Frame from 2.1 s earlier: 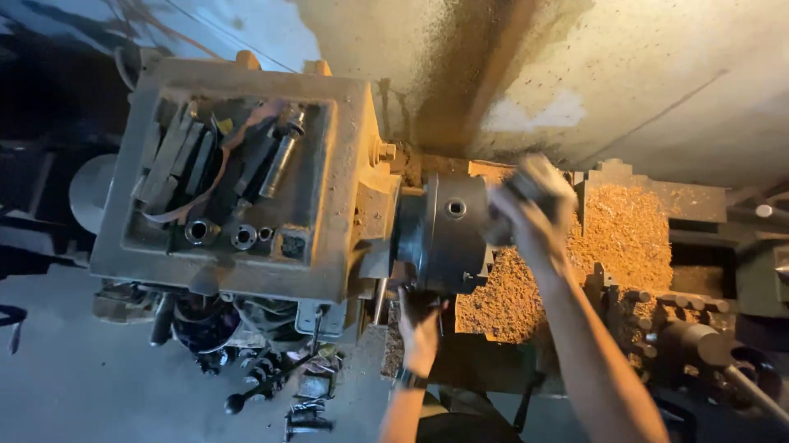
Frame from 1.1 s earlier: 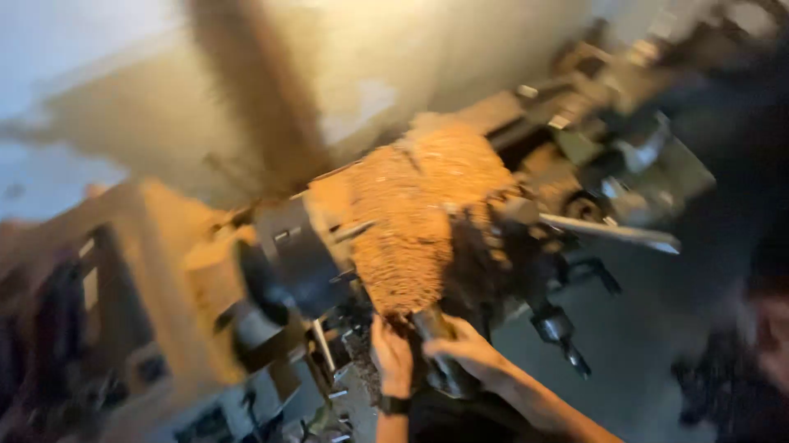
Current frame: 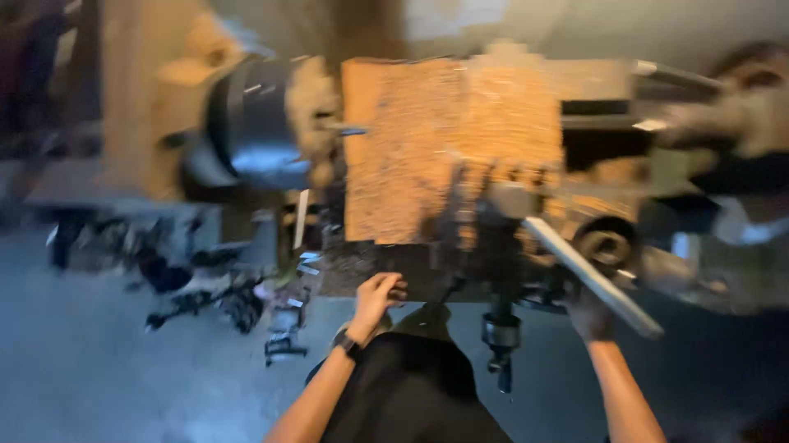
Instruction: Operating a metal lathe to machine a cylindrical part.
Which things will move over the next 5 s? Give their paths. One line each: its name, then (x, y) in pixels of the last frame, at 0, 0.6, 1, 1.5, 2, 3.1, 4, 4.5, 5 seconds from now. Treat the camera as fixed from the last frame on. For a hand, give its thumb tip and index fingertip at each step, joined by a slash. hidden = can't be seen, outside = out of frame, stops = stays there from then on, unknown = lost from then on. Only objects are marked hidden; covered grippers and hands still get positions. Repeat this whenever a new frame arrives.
open-ended wrench: hidden hidden hidden (319, 224) (242, 155) (232, 117) (241, 19) (213, 35) (390, 134)
round lathe chuck: (277, 123) (277, 123) (277, 123) (277, 123) (277, 123) (277, 123) (273, 125) (268, 121) (297, 124)
left hand: (391, 277)/(399, 278) (354, 236)/(358, 237) (354, 224)/(358, 229) (292, 253)/(289, 239) (295, 198)/(275, 181) (291, 184)/(286, 173) (252, 97)/(220, 73) (252, 101)/(224, 80) (332, 71)/(319, 51)
right hand: (562, 291)/(573, 271) (500, 391)/(503, 382) (431, 359)/(430, 348) (306, 237)/(303, 233) (234, 154)/(240, 157) (216, 120)/(234, 120) (221, 6)/(243, 20) (197, 26)/(218, 35) (397, 121)/(380, 123)

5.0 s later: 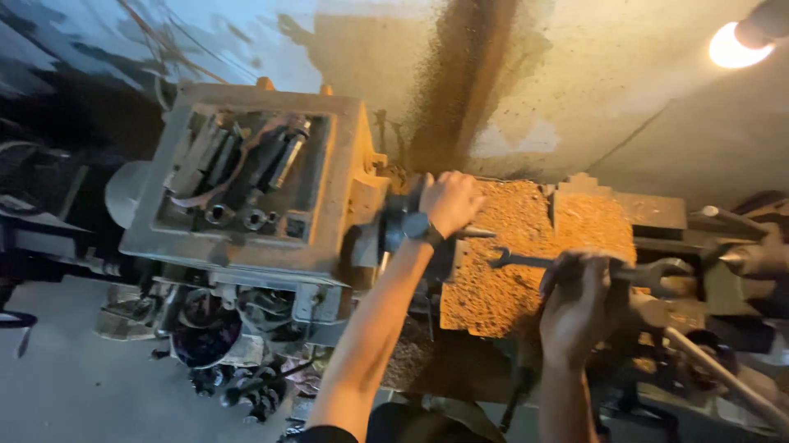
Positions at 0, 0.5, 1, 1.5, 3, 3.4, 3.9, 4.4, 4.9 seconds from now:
cylindrical metal mallet: hidden hidden hidden hidden hidden hidden hidden outside (490, 361)
open-ended wrench: (592, 269) (621, 356) (504, 230) (407, 160) hidden hidden hidden hidden hidden
left hand: (486, 197)/(472, 178) (480, 198)/(470, 185) (452, 302)/(443, 276) (421, 215)/(401, 197) (415, 309)/(414, 306) (485, 391)/(484, 381) (568, 415)/(564, 399) (477, 369)/(474, 360) (316, 312)/(299, 311)
right hand: (602, 261)/(580, 258) (631, 348)/(618, 347) (504, 223)/(495, 224) (394, 158)/(405, 163) (454, 406)/(465, 388) (567, 435)/(570, 434) (635, 384)/(632, 367) outside (481, 365)/(479, 344)

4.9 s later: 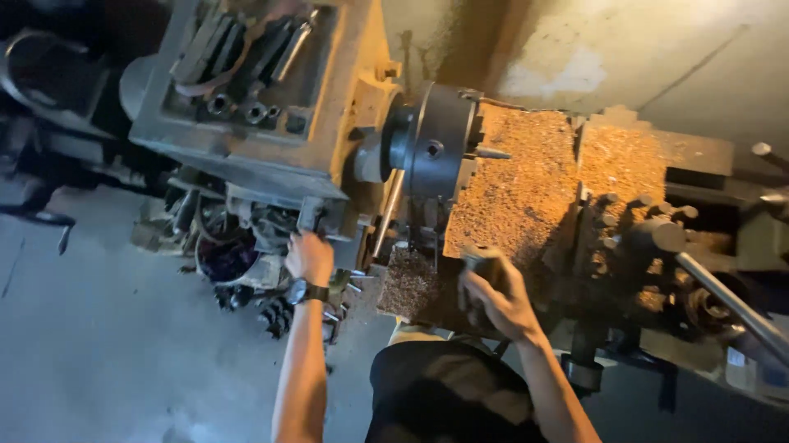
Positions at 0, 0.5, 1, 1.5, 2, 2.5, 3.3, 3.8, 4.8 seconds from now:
cylindrical metal mallet: (480, 277) (470, 288) (474, 286) (482, 282) (485, 281) (485, 280) (498, 337) (508, 160) (464, 124)
left hand: (318, 235)/(302, 233) (327, 234)/(310, 236) (339, 230)/(327, 214) (453, 234)/(453, 215) (445, 233)/(445, 216) (422, 151)/(421, 132) (417, 72)/(405, 82) (408, 221)/(422, 212) (411, 203)/(440, 193)
right hand: (469, 280)/(470, 261) (454, 278)/(456, 275) (459, 276)/(461, 271) (469, 273)/(471, 262) (471, 270)/(473, 262) (467, 273)/(474, 264) (483, 344)/(487, 321) (464, 168)/(476, 160) (432, 127)/(445, 117)

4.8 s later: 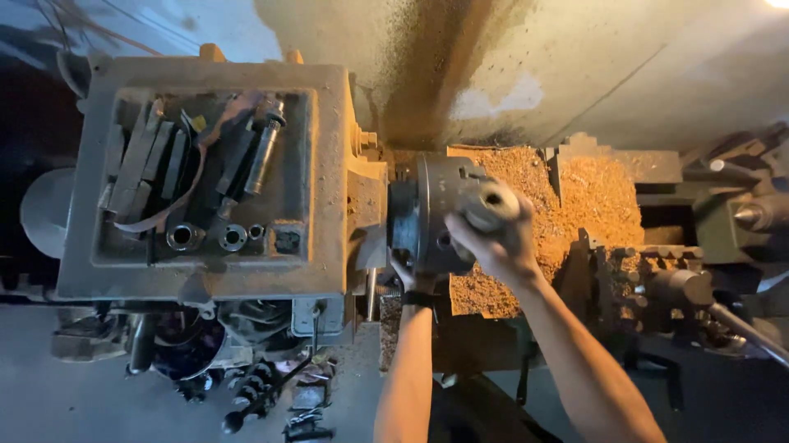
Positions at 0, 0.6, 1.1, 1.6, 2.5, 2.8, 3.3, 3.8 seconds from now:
cylindrical metal mallet: (483, 214) (500, 328) (507, 342) (508, 344) (507, 340) (508, 339) stops
left hand: (396, 260)/(422, 242) (316, 323)/(292, 320) (307, 313)/(298, 335) (322, 326)/(288, 321) (473, 324)/(469, 302) (477, 326)/(472, 304) (466, 325)/(460, 305) (472, 272)/(447, 223)
right hand: (448, 219)/(461, 207) (482, 319)/(488, 327) (486, 332)/(493, 341) (487, 335)/(493, 340) (487, 332)/(492, 333) (486, 331)/(491, 334) (488, 330)/(494, 334) (489, 324)/(494, 327)

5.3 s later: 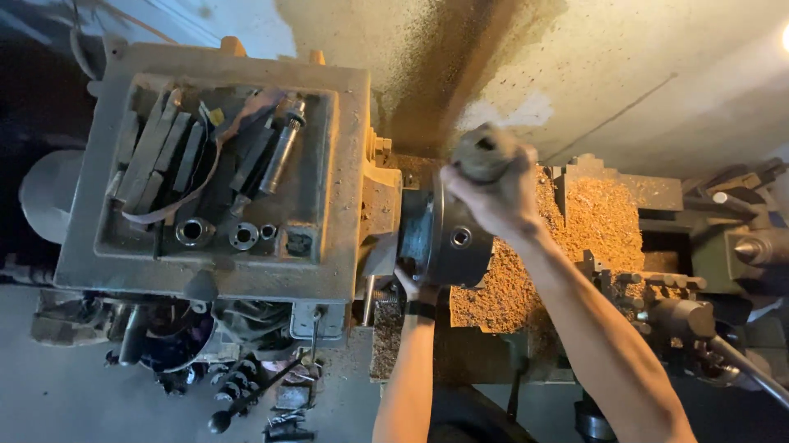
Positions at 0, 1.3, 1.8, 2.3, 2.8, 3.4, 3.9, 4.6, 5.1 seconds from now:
cylindrical metal mallet: (483, 160) (512, 364) (514, 368) (515, 365) (513, 361) (558, 331) (573, 348) (513, 216) (488, 158)
small black switch lever: (316, 332) (305, 324) (297, 331) (314, 349) stops
left hand: (392, 256)/(415, 240) (304, 331)/(294, 339) (302, 345)/(290, 322) (381, 343)/(369, 326) (455, 308)/(434, 281) (478, 260)/(470, 213) (492, 210)/(474, 184) (388, 274)/(405, 256) (382, 265)/(407, 242)
right hand: (443, 171)/(458, 154) (495, 351)/(497, 355) (496, 356)/(498, 360) (496, 356)/(501, 361) (494, 349)/(497, 352) (538, 319)/(541, 318) (558, 332)/(561, 327) (480, 211)/(492, 200) (439, 167)/(447, 157)

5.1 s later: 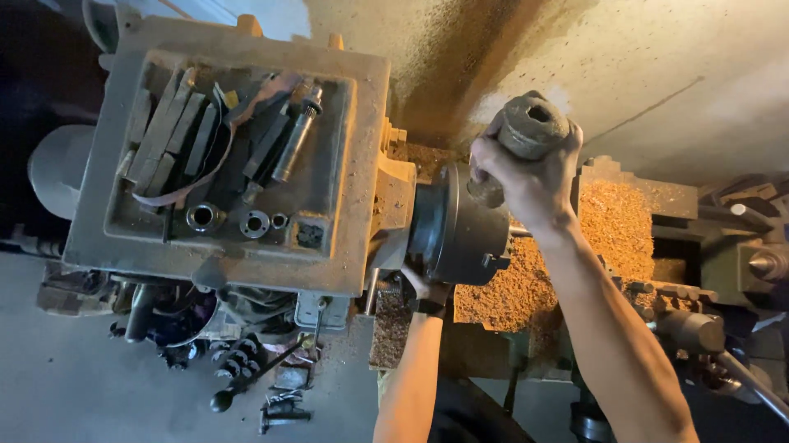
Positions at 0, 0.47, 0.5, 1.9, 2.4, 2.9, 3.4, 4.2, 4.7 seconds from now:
cylindrical metal mallet: (523, 138) (548, 265) (545, 283) (529, 336) (530, 339) (530, 342) (554, 377) (494, 139) (461, 140)
round lathe chuck: (471, 229) (471, 229) (471, 229) (471, 229) (471, 229) (472, 225) (435, 192) (463, 219) (463, 219)
small black switch lever: (320, 320) (320, 320) (320, 320) (305, 305) (310, 305) stops
left hand: (395, 249)/(421, 226) (399, 256)/(420, 239) (401, 261)/(421, 244) (315, 316)/(294, 301) (363, 315)/(353, 300) (449, 235)/(437, 208) (429, 122)/(415, 139) (396, 235)/(417, 226) (391, 232)/(423, 214)
right hand: (470, 145)/(478, 136) (506, 261)/(519, 253) (508, 278)/(521, 269) (511, 328)/(515, 333) (512, 331)/(515, 334) (513, 330)/(515, 336) (537, 362)/(541, 363) (456, 143)/(468, 140) (438, 147)/(447, 130)

